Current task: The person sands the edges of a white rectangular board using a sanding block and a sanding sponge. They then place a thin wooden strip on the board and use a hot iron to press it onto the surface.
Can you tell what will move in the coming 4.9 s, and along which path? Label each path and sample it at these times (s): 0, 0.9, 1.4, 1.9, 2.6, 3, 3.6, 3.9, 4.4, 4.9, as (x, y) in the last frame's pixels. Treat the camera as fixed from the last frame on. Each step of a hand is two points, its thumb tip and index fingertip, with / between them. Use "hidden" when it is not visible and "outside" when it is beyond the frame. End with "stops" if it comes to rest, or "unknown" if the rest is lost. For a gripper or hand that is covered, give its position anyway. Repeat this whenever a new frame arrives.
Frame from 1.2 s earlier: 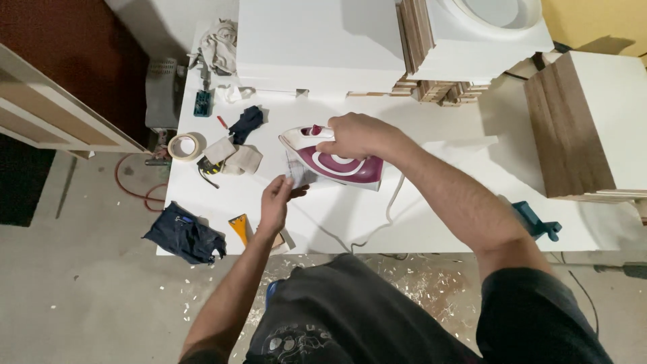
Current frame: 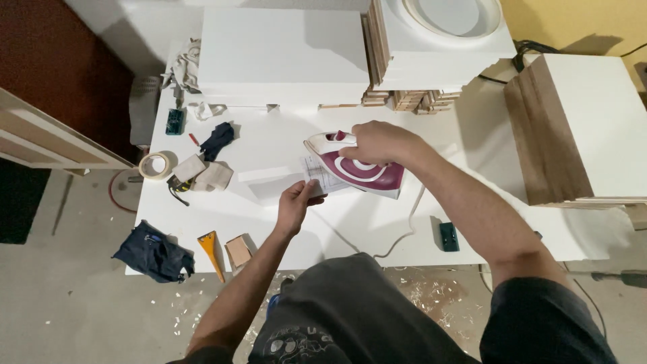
purple and white iron: (358, 165) (347, 163) (410, 154) (543, 135) (486, 161) (481, 174) stops
printed paper sheet: (321, 177) (322, 180) (361, 168) (449, 170) (398, 235) (378, 224) (356, 213) stops
small wooden block: (239, 251) (239, 251) (239, 251) (239, 251) (239, 251) (239, 251) (274, 244) (293, 241) (326, 235) (460, 143)
left hand: (313, 181)/(318, 190) (316, 178)/(321, 182) (350, 171)/(351, 180) (389, 194)/(385, 198) (352, 236)/(345, 228) (344, 237)/(342, 228) (246, 242)/(233, 242) (250, 227)/(241, 226) (327, 226)/(317, 215) (276, 198)/(241, 184)
right hand: (341, 151)/(360, 149) (330, 150)/(349, 145) (396, 141)/(411, 139) (544, 136)/(555, 129) (477, 170)/(496, 175) (466, 185)/(484, 191) (418, 227)/(421, 226) (361, 237)/(361, 235) (330, 246)/(323, 214) (460, 159)/(456, 135)

